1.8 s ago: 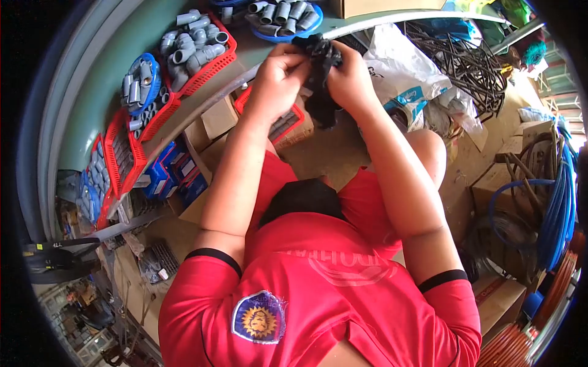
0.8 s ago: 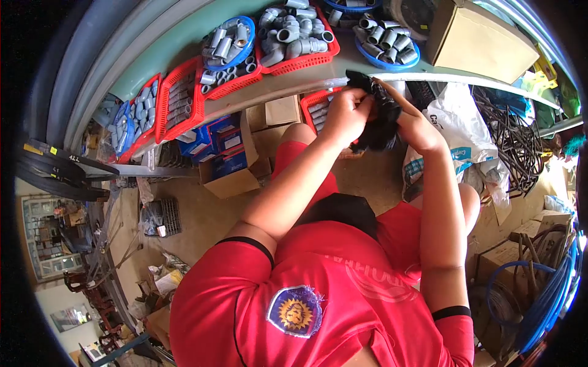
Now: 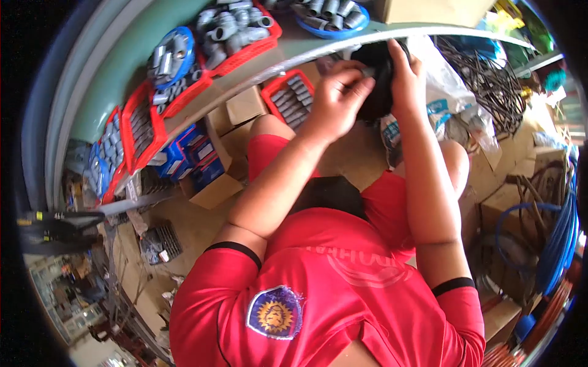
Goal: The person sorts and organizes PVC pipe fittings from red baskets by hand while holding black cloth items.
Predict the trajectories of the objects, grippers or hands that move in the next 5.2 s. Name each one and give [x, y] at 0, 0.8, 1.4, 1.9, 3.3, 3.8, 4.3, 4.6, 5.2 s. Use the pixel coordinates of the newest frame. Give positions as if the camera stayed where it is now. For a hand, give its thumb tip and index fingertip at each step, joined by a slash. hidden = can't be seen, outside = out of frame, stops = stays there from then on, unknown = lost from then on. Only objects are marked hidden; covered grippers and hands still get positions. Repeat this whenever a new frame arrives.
black cloth: [376, 83] [424, 63] [414, 55] [404, 46] [341, 54] [378, 60] [426, 74] [400, 84] [397, 53]
gray PVC pipe fitting: [367, 72] [308, 117] [305, 117] hidden hidden hidden hidden hidden hidden
gray PVC pipe fitting: hidden hidden hidden hidden [182, 80] [297, 63] [421, 79] [373, 93] [325, 110]
left hand: [372, 83]/[367, 86] [311, 112]/[304, 113] [311, 113]/[304, 112] [245, 89]/[250, 104] [176, 84]/[180, 74] [373, 75]/[375, 65] [414, 88]/[415, 78] [394, 62]/[392, 49] [333, 49]/[332, 51]
right hand: [393, 42]/[381, 52] [454, 45]/[435, 38] [441, 33]/[423, 30] [439, 27]/[411, 14] [394, 24]/[345, 7] [390, 43]/[384, 42] [453, 53]/[427, 56] [410, 59]/[395, 47] [445, 31]/[424, 25]

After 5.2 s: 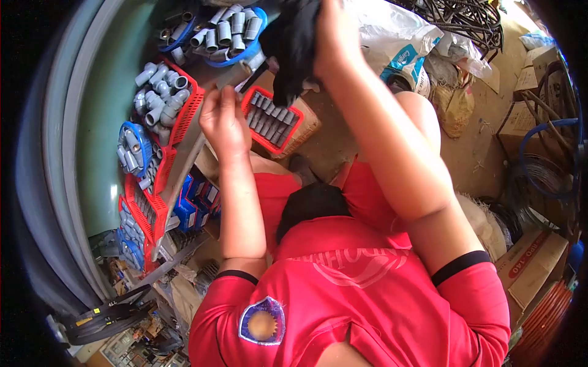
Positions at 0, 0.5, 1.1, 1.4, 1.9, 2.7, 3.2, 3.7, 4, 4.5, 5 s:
black cloth: [293, 46] [312, 31] [317, 22] [316, 26] [313, 27] [310, 33] [309, 31] [309, 32] [308, 32] [305, 33] [303, 34]
left hand: [228, 89]/[230, 91] [283, 125]/[280, 129] [289, 122]/[285, 128] [295, 121]/[290, 129] [294, 119]/[291, 127] [262, 108]/[261, 111] [267, 113]/[265, 111] [268, 110]/[266, 109] [264, 110]/[266, 111] [265, 116]/[274, 121] [275, 117]/[277, 120]
right hand: outside outside outside outside outside outside outside outside/[309, 4] outside outside outside/[300, 0]

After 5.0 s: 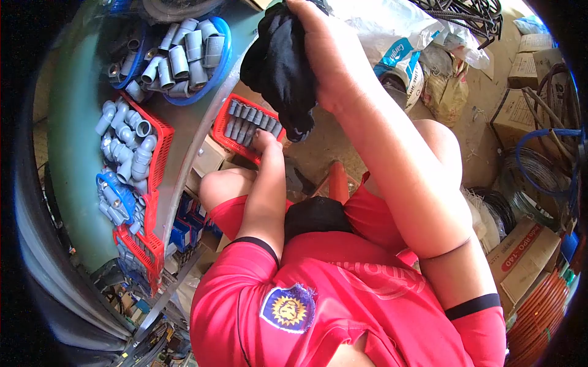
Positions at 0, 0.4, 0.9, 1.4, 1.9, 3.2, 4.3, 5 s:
black cloth: [281, 68] [282, 65] [278, 68] [278, 69] [277, 72] [272, 72] [267, 78] [281, 72]
left hand: [256, 128]/[259, 129] [271, 133]/[263, 130] [275, 134]/[267, 132] [273, 134]/[272, 132] [273, 134]/[272, 135] [278, 126]/[272, 117] [252, 127]/[247, 129] [235, 113]/[234, 114]
right hand: outside/[273, 13] outside/[275, 8] outside/[270, 8] outside/[270, 10] outside/[266, 12] outside/[260, 13] [273, 3]/[255, 23] [286, 6]/[269, 26]

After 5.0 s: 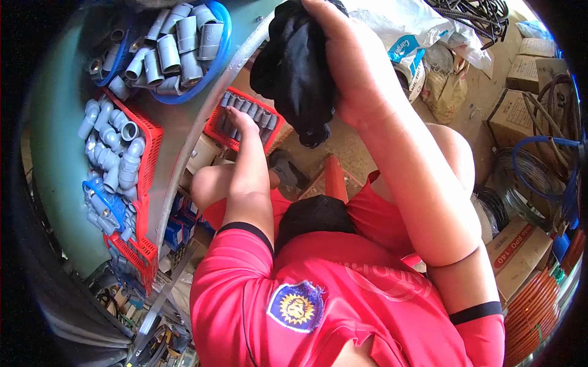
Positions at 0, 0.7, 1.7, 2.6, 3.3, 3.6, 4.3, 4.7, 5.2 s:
black cloth: [297, 71] [291, 77] [279, 82] [286, 84] [284, 82] [285, 82] [280, 83] [276, 80] [281, 83]
left hand: [229, 106]/[227, 107] [240, 102]/[229, 105] [238, 98]/[227, 107] [259, 99]/[236, 99] [252, 94]/[225, 96] [253, 91]/[227, 92] [240, 113]/[229, 118] [244, 125]/[246, 129] [244, 122]/[247, 126]
right hand: outside/[284, 14] [301, 1]/[283, 28] [285, 22]/[273, 42] [285, 29]/[279, 46] [279, 27]/[275, 48] [284, 26]/[274, 50] [280, 26]/[269, 50] [280, 14]/[267, 38] [281, 10]/[267, 37]

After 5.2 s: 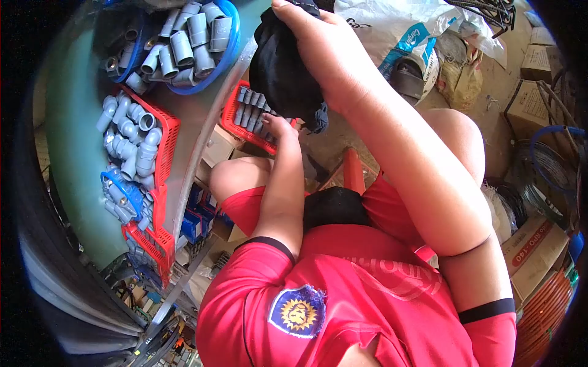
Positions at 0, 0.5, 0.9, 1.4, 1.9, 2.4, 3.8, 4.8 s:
black cloth: [286, 66] [291, 59] [290, 62] [282, 55] [249, 82] [314, 66] [286, 121] [192, 347]
left hand: [261, 115]/[263, 119] [230, 101]/[237, 101] [233, 101]/[239, 101] [227, 104]/[240, 95] [237, 144]/[254, 127] [133, 230]/[130, 223] [160, 250]/[152, 240] [136, 270]/[130, 261]
right hand: [279, 0]/[270, 26] [284, 6]/[278, 25] [280, 15]/[277, 33] outside/[274, 20] outside/[212, 28] outside/[282, 6] [295, 48]/[236, 60] [158, 328]/[124, 328]

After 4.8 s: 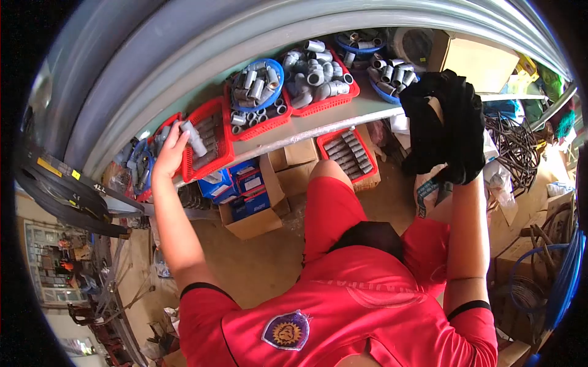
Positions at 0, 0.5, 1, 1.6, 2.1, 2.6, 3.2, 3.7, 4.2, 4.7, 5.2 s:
black cloth: [444, 124] [412, 129] [456, 111] [521, 183] [515, 237] [510, 237] [508, 225] [513, 224] [511, 221] [504, 216] [491, 216]
gray PVC pipe fitting: [194, 139] [348, 77] [384, 130] [410, 178] [410, 178] hidden hidden hidden hidden [411, 192] [480, 207]
left hand: [186, 133]/[187, 124] [405, 96]/[399, 77] [421, 113]/[422, 104] [388, 170]/[388, 174] [389, 199]/[388, 196] [387, 190]/[388, 189] [398, 201]/[398, 192] [407, 191]/[409, 186] [404, 194]/[407, 190] [387, 200]/[397, 196] [479, 216]/[492, 202]
right hand: [429, 106]/[432, 84] [398, 118]/[397, 106] [455, 98]/[456, 96] [517, 179]/[527, 172] [459, 186]/[465, 181] [452, 179]/[458, 176] [467, 213]/[471, 202] [452, 176]/[458, 172] [452, 176]/[458, 171] [470, 216]/[474, 204] [486, 188]/[501, 174]

